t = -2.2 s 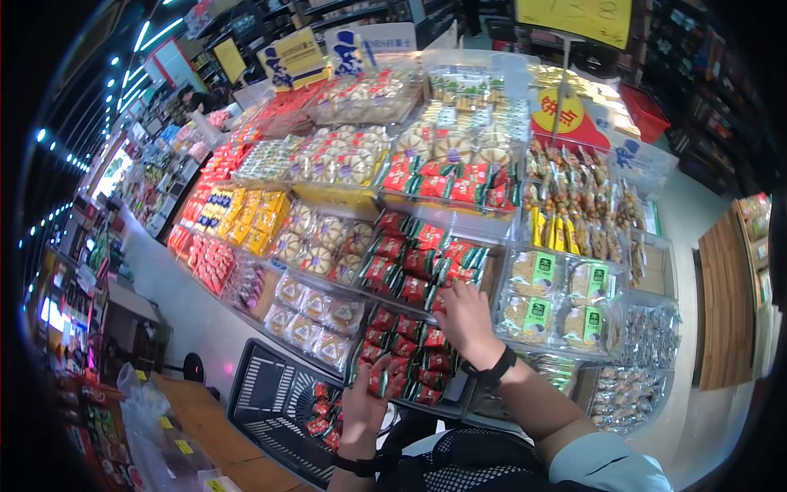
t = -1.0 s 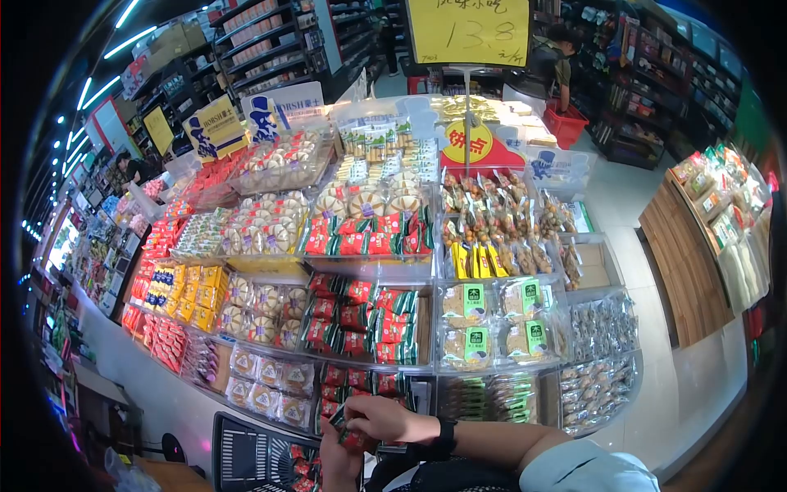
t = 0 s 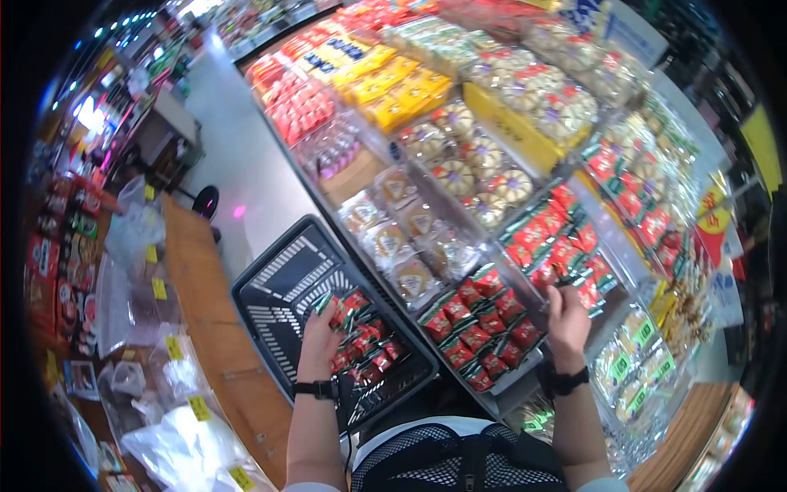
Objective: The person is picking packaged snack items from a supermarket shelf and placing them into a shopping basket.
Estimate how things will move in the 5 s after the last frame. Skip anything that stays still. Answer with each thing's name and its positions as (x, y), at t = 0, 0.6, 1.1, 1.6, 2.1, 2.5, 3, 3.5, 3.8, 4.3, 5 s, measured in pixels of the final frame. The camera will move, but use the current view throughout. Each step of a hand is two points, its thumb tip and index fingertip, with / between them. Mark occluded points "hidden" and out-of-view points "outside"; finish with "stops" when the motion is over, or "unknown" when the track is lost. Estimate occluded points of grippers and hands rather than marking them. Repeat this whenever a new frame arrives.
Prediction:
red and green snack packets: (333, 312) (330, 282) (334, 285) (341, 284) stops
red and green snack packets: hidden hidden hidden (606, 269) (589, 289) (609, 294) (525, 358) (510, 361) (492, 369) (470, 372) (485, 367)
left hand: (332, 304)/(335, 299) (331, 276)/(320, 280) (343, 284)/(341, 282) (364, 288)/(351, 274) (461, 367)/(464, 359) (489, 372)/(495, 365) (504, 348)/(522, 339) (477, 337)/(508, 333) (496, 361)/(498, 339) (471, 365)/(472, 343) (466, 348)/(492, 340)
right hand: (554, 289)/(558, 297) (557, 288)/(556, 299) (555, 289)/(556, 297) (557, 292)/(563, 300) (577, 306)/(599, 291) (601, 301)/(613, 296) (538, 363)/(534, 354) (533, 357)/(531, 350) (520, 364)/(528, 355) (565, 321)/(573, 312) (537, 361)/(538, 353)

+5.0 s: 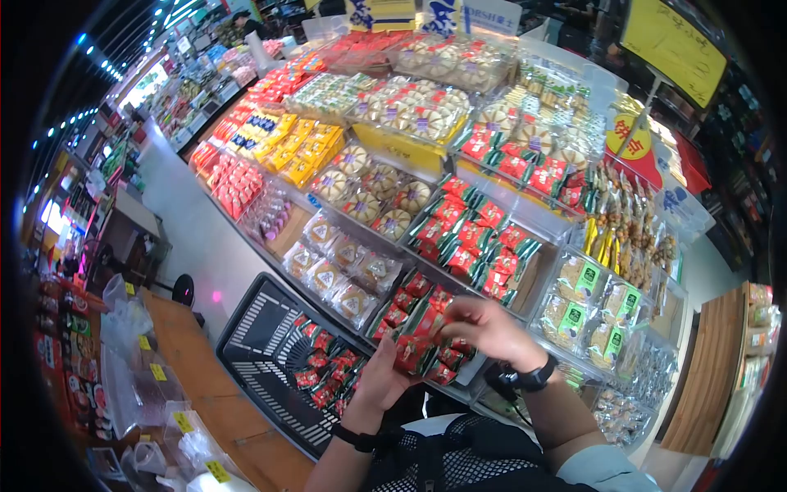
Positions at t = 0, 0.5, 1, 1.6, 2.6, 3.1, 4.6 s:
red and green snack packets: (413, 351) (380, 343) (283, 346) (297, 335) stops
red and green snack packets: hidden hidden hidden hidden (498, 233) (505, 250) (429, 334)
left hand: (383, 335)/(414, 326) (376, 334)/(379, 321) (284, 339)/(281, 343) (295, 329)/(292, 341) (301, 336)/(298, 333) (381, 349)/(382, 342) (415, 324)/(427, 313)
right hand: (447, 330)/(448, 323) (409, 330)/(417, 322) (469, 267)/(477, 275) (472, 263)/(478, 275) (466, 268)/(475, 276) (500, 267)/(508, 249) (475, 281)/(477, 274)

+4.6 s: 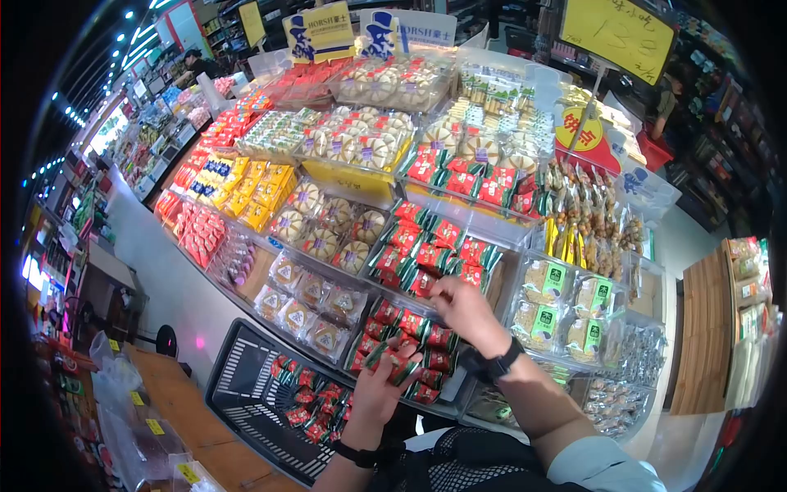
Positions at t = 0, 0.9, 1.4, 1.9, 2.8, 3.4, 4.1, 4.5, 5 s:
red and green snack packets: (398, 362) (385, 363) (376, 368) (372, 372) (322, 379) (270, 393) (271, 385) stops
red and green snack packets: hidden hidden hidden hidden hidden hidden (426, 258) (425, 257) (410, 293)
left hand: (385, 354)/(396, 341) (362, 351)/(386, 339) (391, 368)/(392, 357) (386, 373)/(388, 361) (316, 371)/(322, 364) (269, 385)/(272, 394) (282, 385)/(271, 381) (351, 393)/(352, 388) (370, 377)/(382, 361)
right hand: (437, 303)/(438, 296) (431, 321)/(429, 316) (459, 275)/(464, 256) (475, 261)/(476, 242) (397, 325)/(400, 320) (443, 287)/(448, 289) (437, 292)/(444, 287) (432, 268)/(432, 247) (410, 324)/(415, 306)

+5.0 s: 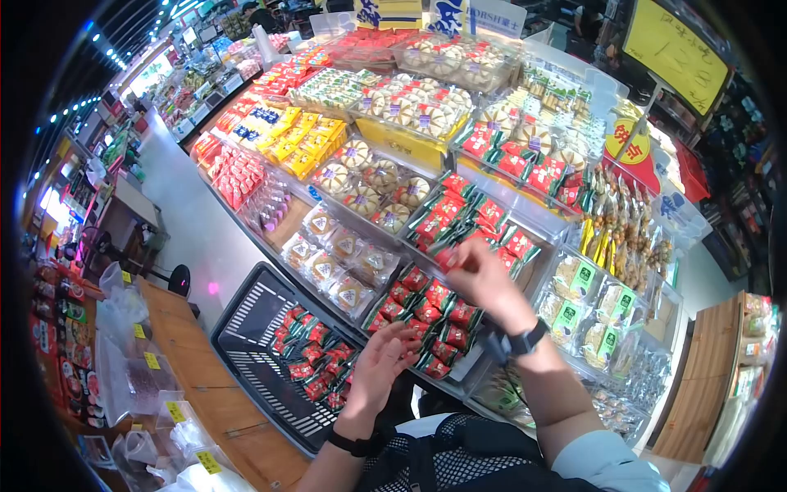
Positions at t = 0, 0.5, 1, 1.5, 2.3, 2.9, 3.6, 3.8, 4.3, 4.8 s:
red and green snack packets: (448, 258) (390, 352) (397, 347) (378, 341) (268, 350) (280, 340) stops
red and green snack packets: hidden hidden hidden hidden hidden (502, 240) (523, 250) (512, 240) (486, 268) (426, 301)
left hand: (392, 335)/(405, 323) (385, 338)/(398, 328) (386, 330)/(401, 323) (382, 328)/(392, 318) (271, 341)/(255, 347) (273, 344)/(262, 338) (450, 427)/(453, 419) (457, 411)/(461, 402) (445, 322)/(453, 308) (426, 295)/(441, 289)
right hand: (442, 289)/(450, 273) (465, 252)/(472, 230) (457, 258)/(466, 246) (396, 334)/(394, 307) (476, 265)/(482, 267) (474, 266)/(480, 268) (521, 258)/(527, 247) (515, 249)/(519, 242) (484, 284)/(495, 261) (492, 266)/(504, 249)

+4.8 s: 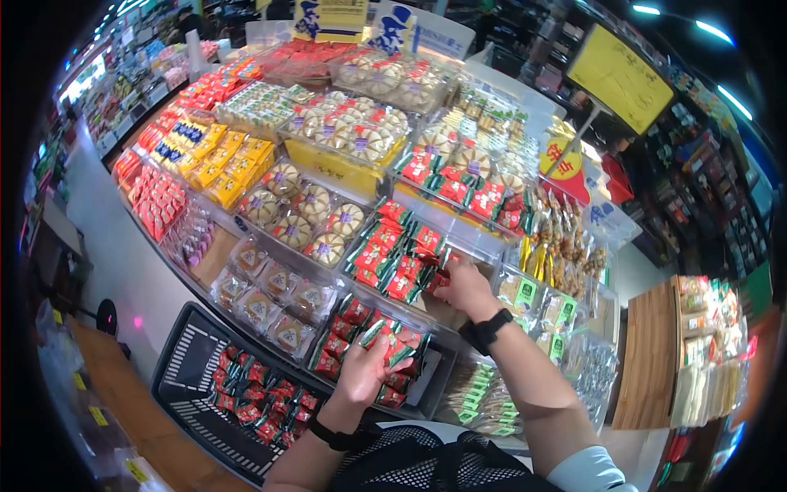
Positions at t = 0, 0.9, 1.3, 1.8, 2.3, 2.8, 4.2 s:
red and green snack packets: (390, 343) (378, 334) (225, 380) (298, 408) (288, 400) (288, 400) hidden
red and green snack packets: hidden hidden hidden hidden (403, 275) (388, 264) (374, 341)
left hand: (383, 333)/(396, 324) (385, 331)/(389, 322) (233, 369)/(231, 364) (311, 401)/(309, 399) (285, 388)/(278, 388) (345, 351)/(349, 348) (368, 334)/(379, 325)
right hand: (438, 293)/(448, 274) (398, 348)/(399, 325) (434, 301)/(436, 305) (432, 305)/(434, 307) (427, 306)/(433, 301) (378, 273)/(384, 249) (421, 295)/(414, 293)

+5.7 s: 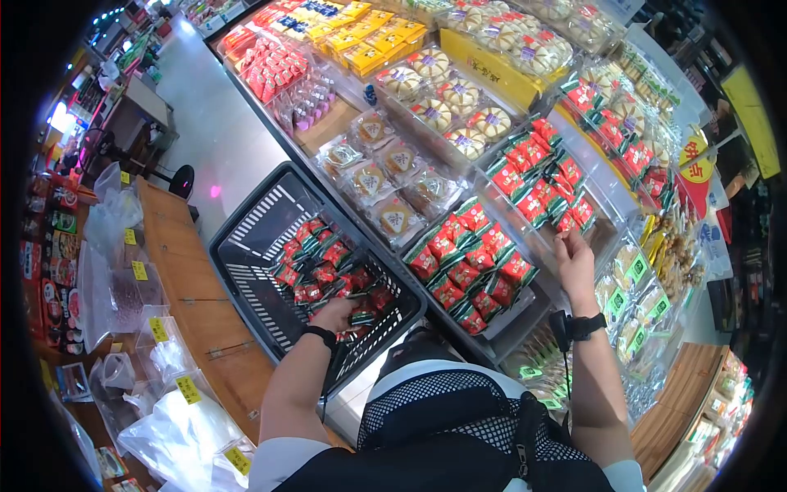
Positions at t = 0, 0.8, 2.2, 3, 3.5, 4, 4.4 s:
red and green snack packets: (358, 310) (359, 283) (371, 272) (371, 272) (371, 272) hidden hidden
red and green snack packets: hidden (542, 201) (460, 259) (480, 267) (485, 245) (396, 224) (335, 294)
red and green snack packet: hidden hidden (527, 211) (539, 210) (539, 207) (397, 220) (335, 294)
left hand: (361, 300)/(363, 298) (363, 302)/(351, 293) (467, 235)/(481, 233) (488, 242)/(501, 242) (490, 236)/(505, 230) (392, 221)/(404, 212) (337, 287)/(334, 281)
right hand: (557, 239)/(558, 240) (558, 241)/(562, 235) (538, 207)/(549, 190) (552, 220)/(550, 201) (546, 226)/(548, 217) (543, 226)/(545, 222) (552, 236)/(552, 240)

